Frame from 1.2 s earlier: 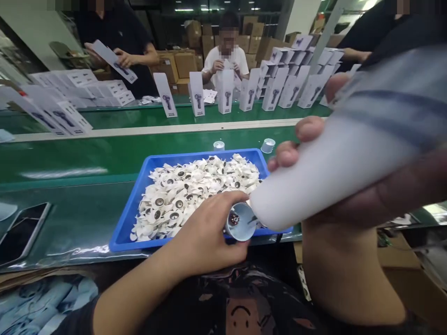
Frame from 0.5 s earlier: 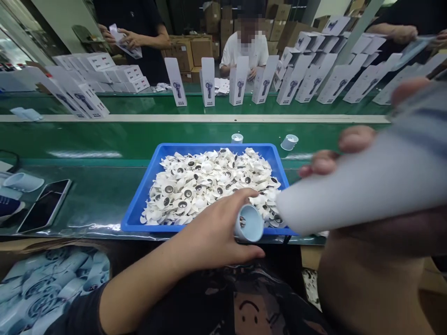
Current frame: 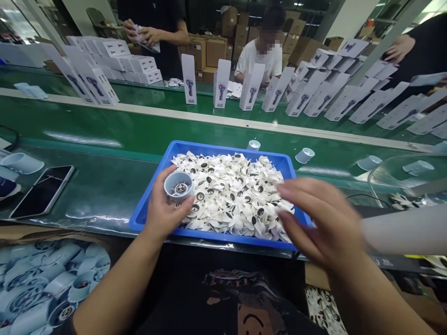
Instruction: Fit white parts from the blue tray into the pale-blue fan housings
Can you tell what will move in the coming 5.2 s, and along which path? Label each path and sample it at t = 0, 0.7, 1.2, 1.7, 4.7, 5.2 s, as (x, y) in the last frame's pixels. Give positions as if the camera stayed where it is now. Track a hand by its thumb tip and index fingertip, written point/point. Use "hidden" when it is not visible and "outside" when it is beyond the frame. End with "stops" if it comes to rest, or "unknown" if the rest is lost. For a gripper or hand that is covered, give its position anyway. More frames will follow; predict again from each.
white tapered tool with metal tip: (412, 231) (412, 231) (412, 231) (412, 231) (424, 218) (422, 217)
pale-blue fan housing: (178, 188) (192, 214) (214, 229) (213, 219) (243, 146) (243, 146)
pale-blue fan housing: hidden hidden hidden hidden (301, 268) (273, 244)
white fan impeller: hidden (235, 192) (221, 230) (213, 220) hidden hidden
left hand: (194, 197)/(175, 170) (202, 225)/(190, 191) (222, 237)/(221, 213) (230, 230)/(223, 206) (325, 298)/(317, 260) (284, 272)/(281, 218)

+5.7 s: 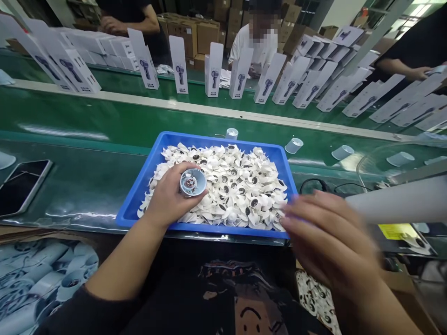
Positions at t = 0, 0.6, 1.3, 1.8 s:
pale-blue fan housing: (193, 183) (192, 186) (208, 222) (218, 229)
white fan impeller: hidden hidden (241, 207) (223, 228)
left hand: (205, 189)/(197, 169) (203, 193)/(196, 171) (217, 240)/(215, 202) (229, 229)/(227, 212)

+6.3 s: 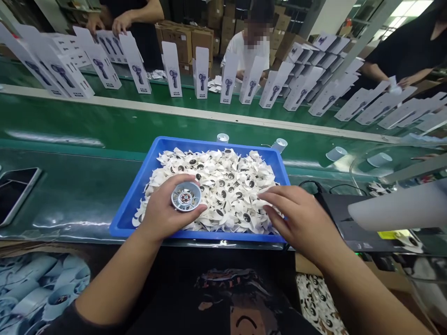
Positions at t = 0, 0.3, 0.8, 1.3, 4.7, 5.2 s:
white tapered tool with metal tip: (405, 207) (405, 207) (405, 207) (405, 207) hidden outside
pale-blue fan housing: (186, 196) (186, 193) (213, 221) (225, 227) (218, 136) (218, 136)
pale-blue fan housing: hidden hidden hidden hidden (291, 263) (260, 244)
white fan impeller: hidden hidden (240, 205) (229, 226) hidden hidden
left hand: (204, 202)/(194, 179) (203, 206)/(185, 178) (223, 237)/(217, 204) (233, 223)/(235, 208) (316, 285)/(303, 251) (266, 264)/(272, 211)
right hand: (262, 207)/(256, 201) (268, 205)/(261, 205) (241, 207)/(234, 203) (223, 225)/(218, 220) unknown

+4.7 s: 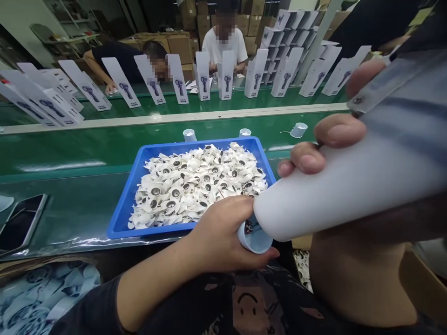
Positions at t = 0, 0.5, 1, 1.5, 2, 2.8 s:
white tapered tool with metal tip: hidden (353, 177) (350, 163) (350, 163) (350, 163) hidden
pale-blue fan housing: (255, 235) (231, 225) (162, 190) (153, 191) (172, 221) (179, 217)
white fan impeller: hidden hidden hidden (186, 166) (184, 215) (183, 216)
left hand: (275, 249)/(264, 223) (240, 241)/(240, 194) (178, 190)/(163, 175) (169, 195)/(141, 178) (193, 227)/(184, 201) (202, 226)/(190, 200)

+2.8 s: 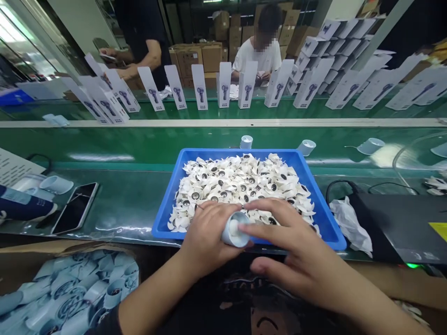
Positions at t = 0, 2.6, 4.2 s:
pale-blue fan housing: (237, 230) (224, 148) (224, 148)
pale-blue fan housing: hidden (267, 224) (200, 208)
left hand: (255, 243)/(242, 211) (265, 242)/(278, 204) (217, 213)/(204, 192)

